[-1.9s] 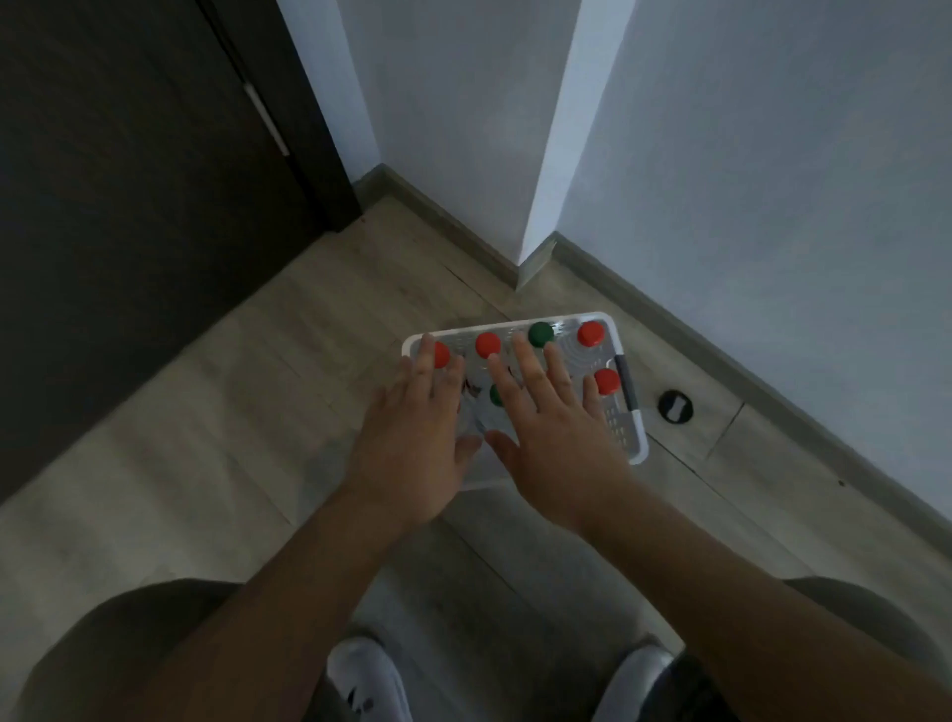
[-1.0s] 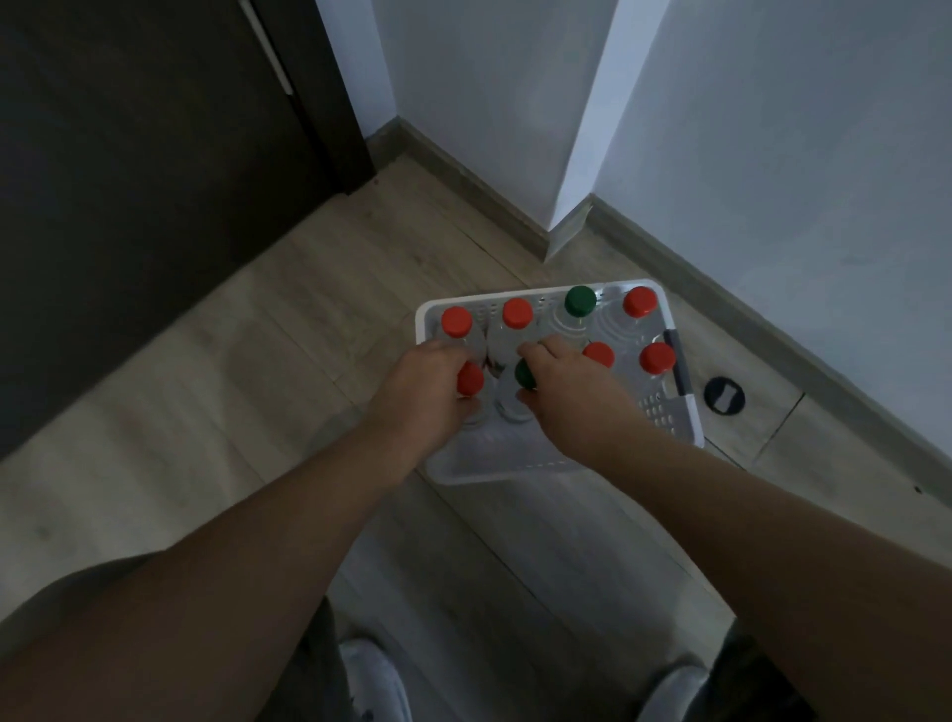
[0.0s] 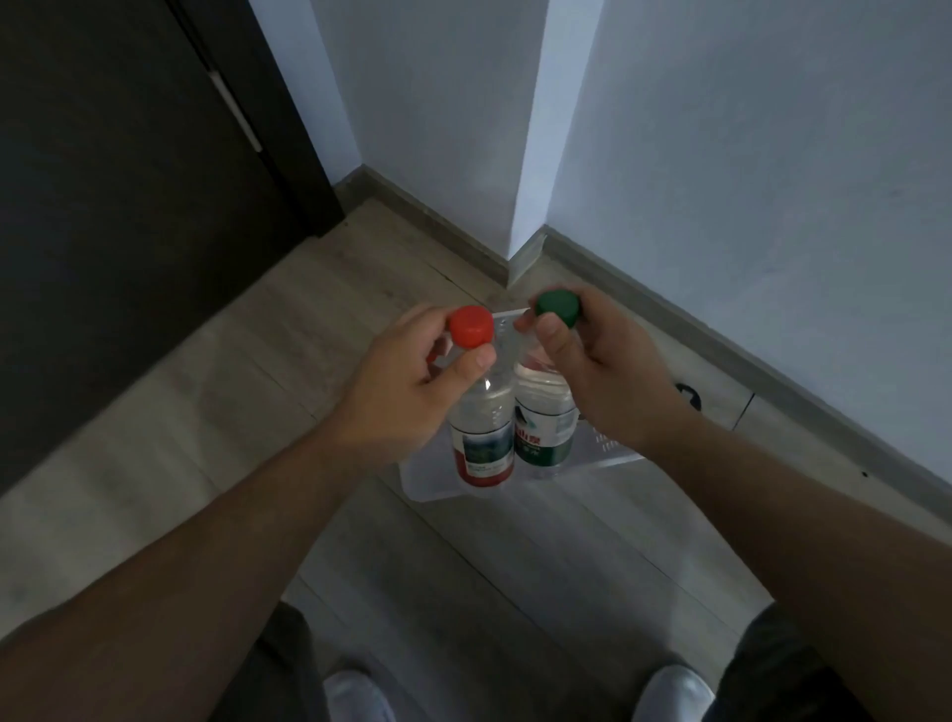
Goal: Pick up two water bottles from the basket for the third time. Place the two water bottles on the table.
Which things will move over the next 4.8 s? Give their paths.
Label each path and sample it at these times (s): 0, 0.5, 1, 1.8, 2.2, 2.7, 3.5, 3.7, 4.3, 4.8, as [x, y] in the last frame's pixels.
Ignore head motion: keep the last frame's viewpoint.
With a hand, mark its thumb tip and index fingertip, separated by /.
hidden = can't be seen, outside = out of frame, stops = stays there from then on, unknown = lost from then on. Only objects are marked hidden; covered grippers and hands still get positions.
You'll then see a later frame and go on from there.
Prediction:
red-capped water bottle: [480, 412] [497, 427] [491, 421] [495, 353] [480, 365] [497, 404] hidden hidden hidden hidden
green-capped water bottle: [547, 395] [565, 417] [562, 415] [590, 351] [636, 312] [643, 333] hidden hidden hidden hidden
left hand: [488, 346]/[479, 341] [512, 358]/[516, 376] [525, 465]/[505, 384] [524, 392]/[507, 340] [480, 404]/[489, 331] [467, 445]/[496, 359] unknown
right hand: [541, 314]/[533, 310] [556, 360]/[538, 336] [544, 467]/[535, 391] [556, 388]/[567, 334] [609, 352]/[645, 282] [637, 378]/[640, 289] unknown

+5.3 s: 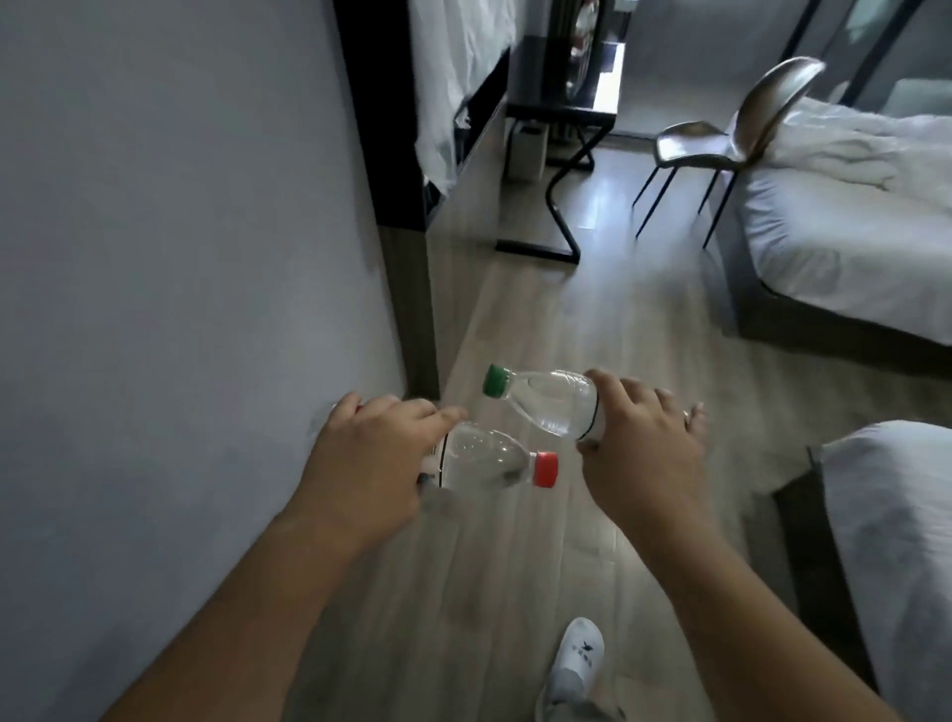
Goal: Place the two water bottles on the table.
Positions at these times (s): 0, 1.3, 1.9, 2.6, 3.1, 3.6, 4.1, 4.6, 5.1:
red-capped water bottle: [437, 451] [696, 190] [702, 138] [700, 90] [690, 54] [685, 35] [671, 29] [639, 14] [608, 12]
green-capped water bottle: [595, 409] [810, 199] [787, 150] [770, 89] [749, 60] [735, 38] [714, 28] [678, 13] [634, 8]
left hand: [411, 486]/[453, 416] [687, 195]/[722, 168] [695, 143]/[723, 123] [694, 95]/[714, 78] [683, 58]/[702, 42] [682, 40]/[695, 24] [669, 35]/[678, 18] [640, 18]/[646, 3] [612, 14]/outside
right hand: [585, 442]/[590, 373] [799, 208]/[820, 168] [782, 156]/[796, 124] [766, 90]/[776, 65] [745, 62]/[753, 40] [732, 39]/[739, 21] [712, 29]/[715, 13] [677, 12]/outside [637, 8]/outside

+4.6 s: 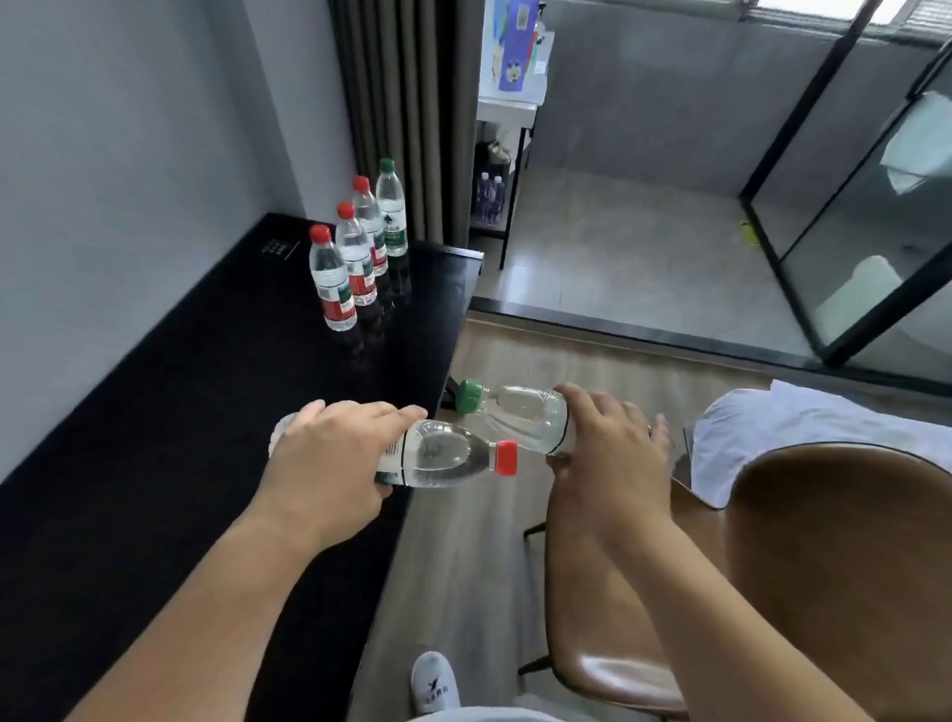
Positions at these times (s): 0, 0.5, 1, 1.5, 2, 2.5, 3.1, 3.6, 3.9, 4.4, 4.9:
red-capped water bottle: [394, 450] [290, 397] [279, 416] [315, 469] [329, 484] [377, 441] [378, 389] [368, 394] [366, 394] [402, 386] [397, 382]
green-capped water bottle: [564, 423] [423, 326] [338, 315] [345, 359] [356, 382] [394, 346] [407, 335] [394, 346] [397, 346] [420, 348] [412, 347]
left hand: [386, 491]/[420, 414] [295, 419]/[299, 346] [302, 425]/[263, 363] [337, 474]/[295, 425] [344, 496]/[318, 449] [398, 458]/[379, 408] [401, 394]/[377, 379] [393, 396]/[367, 384] [396, 397]/[364, 385] [404, 388]/[376, 334] [397, 394]/[372, 346]
right hand: [554, 452]/[560, 379] [423, 346]/[406, 289] [355, 330]/[312, 292] [361, 371]/[319, 342] [370, 398]/[337, 374] [406, 370]/[379, 337] [413, 360]/[389, 336] [403, 372]/[380, 349] [408, 376]/[380, 349] [407, 358]/[396, 300] [400, 361]/[384, 315]

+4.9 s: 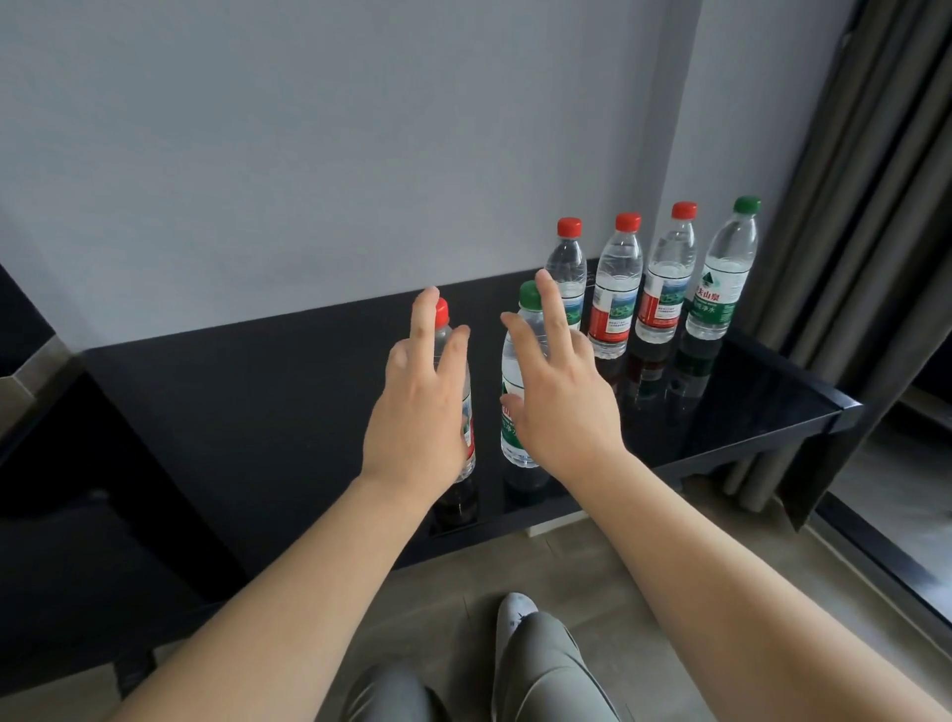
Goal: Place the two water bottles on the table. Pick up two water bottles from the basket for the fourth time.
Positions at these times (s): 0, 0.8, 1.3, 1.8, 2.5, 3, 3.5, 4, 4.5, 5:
red-capped water bottle: [454, 397] [572, 350] [654, 326] [697, 309] [686, 308] [686, 308] [686, 308] [686, 308] [686, 308] hidden
green-capped water bottle: [524, 381] [634, 338] [712, 314] [753, 296] [743, 307] [743, 307] [743, 307] [743, 307] [743, 307] hidden
left hand: [459, 422]/[459, 330] [580, 362]/[587, 286] [659, 333]/[675, 261] [695, 315]/[718, 249] [682, 307]/[737, 221] [625, 394]/[607, 300] [471, 478]/[424, 389] [388, 438]/[345, 383] [299, 266]/[260, 238] outside
right hand: [505, 393]/[511, 310] [625, 357]/[628, 270] [703, 329]/[709, 254] [754, 310]/[747, 243] [754, 304]/[785, 226] [674, 367]/[712, 297] [517, 454]/[558, 375] [436, 420]/[467, 361] [340, 254]/[373, 216] outside/[19, 126]

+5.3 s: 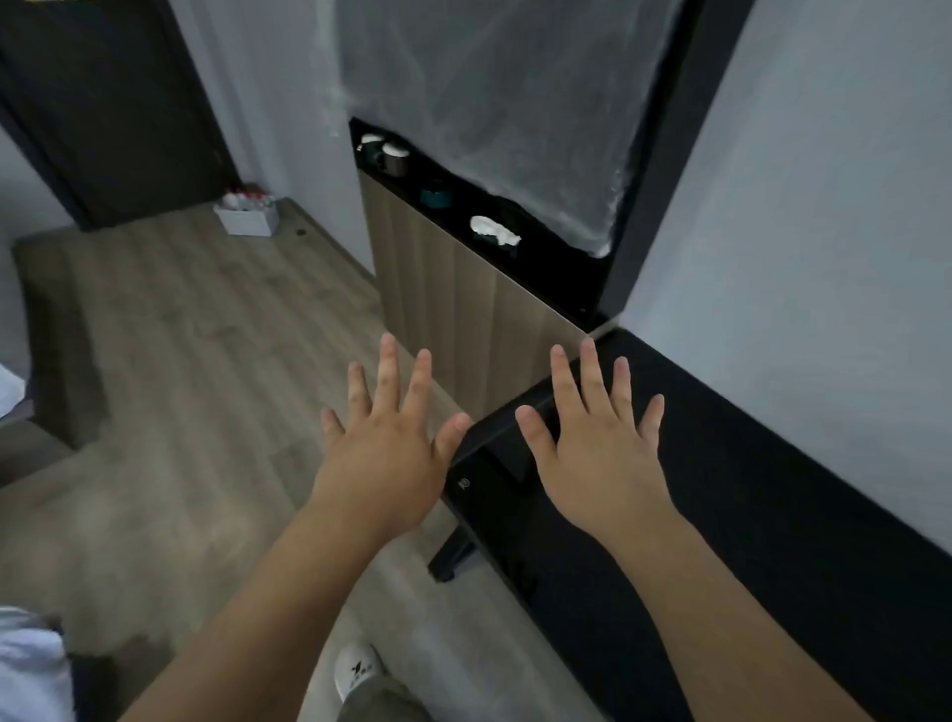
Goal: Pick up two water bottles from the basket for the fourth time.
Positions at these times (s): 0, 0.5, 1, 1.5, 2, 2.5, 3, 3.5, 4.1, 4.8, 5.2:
left hand: [462, 411]/[423, 346] [188, 312]/[156, 273] [103, 246]/[73, 223] [41, 162]/[14, 145] outside [40, 91]/[32, 76] [66, 61]/[58, 51] [82, 51]/[79, 42] [119, 48]/[119, 41] [163, 68]/[164, 65] [192, 116]/[195, 114]
right hand: [527, 402]/[561, 341] [226, 294]/[266, 253] [133, 237]/[164, 209] [74, 153]/[98, 133] [29, 112]/[55, 95] [61, 91]/[87, 80] [88, 59]/[110, 50] [101, 45]/[120, 37] [132, 43]/[154, 41] [174, 66]/[191, 64] [201, 112]/[214, 105]

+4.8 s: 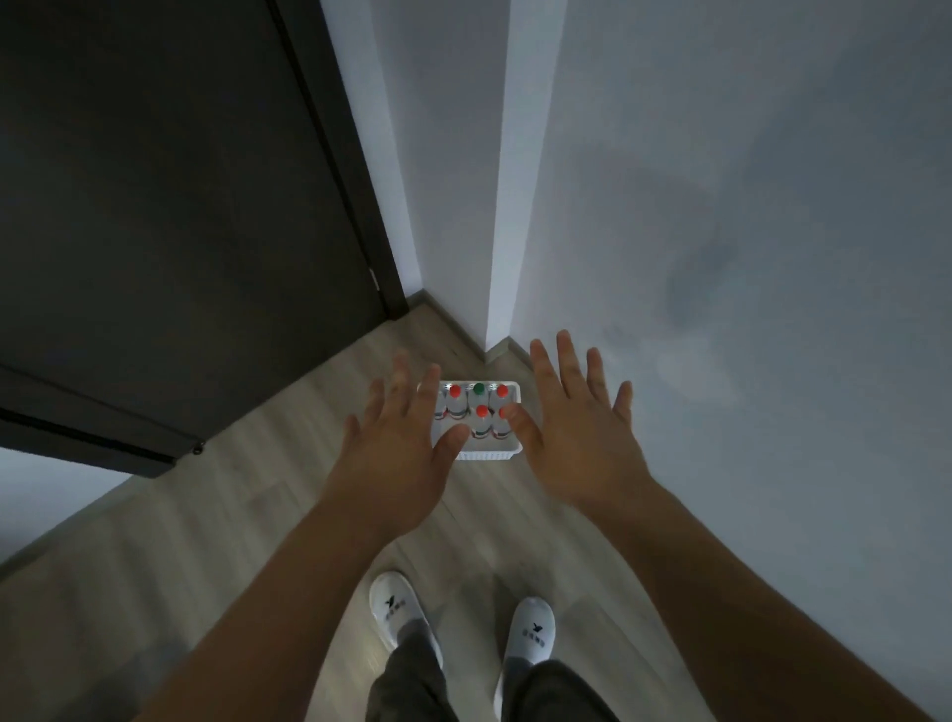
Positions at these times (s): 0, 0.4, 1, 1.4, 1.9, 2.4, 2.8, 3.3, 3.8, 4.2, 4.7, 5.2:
red-capped water bottle: [480, 424] [480, 424] [480, 424] [480, 424] [481, 422] [463, 430] [454, 434] [456, 432] [455, 418] [455, 422] [459, 434] [455, 421]
red-capped water bottle: [503, 426] [503, 426] [503, 426] [503, 426] [498, 424] [482, 433] [473, 435] [478, 434] [480, 417] [482, 423] [488, 428] [494, 412]
left hand: [462, 422]/[430, 359] [462, 415]/[447, 373] [479, 431]/[468, 399] [482, 434]/[480, 403] [487, 420]/[485, 412] [463, 423]/[465, 417] [454, 427]/[456, 420] [462, 443]/[463, 421] [461, 428]/[458, 407] [460, 434]/[457, 412] [466, 458]/[465, 431] [467, 436]/[462, 413]
right hand: [505, 401]/[537, 336] [482, 392]/[508, 351] [491, 425]/[510, 397] [490, 430]/[504, 402] [500, 424]/[499, 402] [479, 425]/[482, 419] [468, 425]/[471, 418] [469, 446]/[473, 422] [471, 426]/[476, 407] [474, 431]/[476, 409] [471, 453]/[475, 423] [476, 437]/[480, 414]

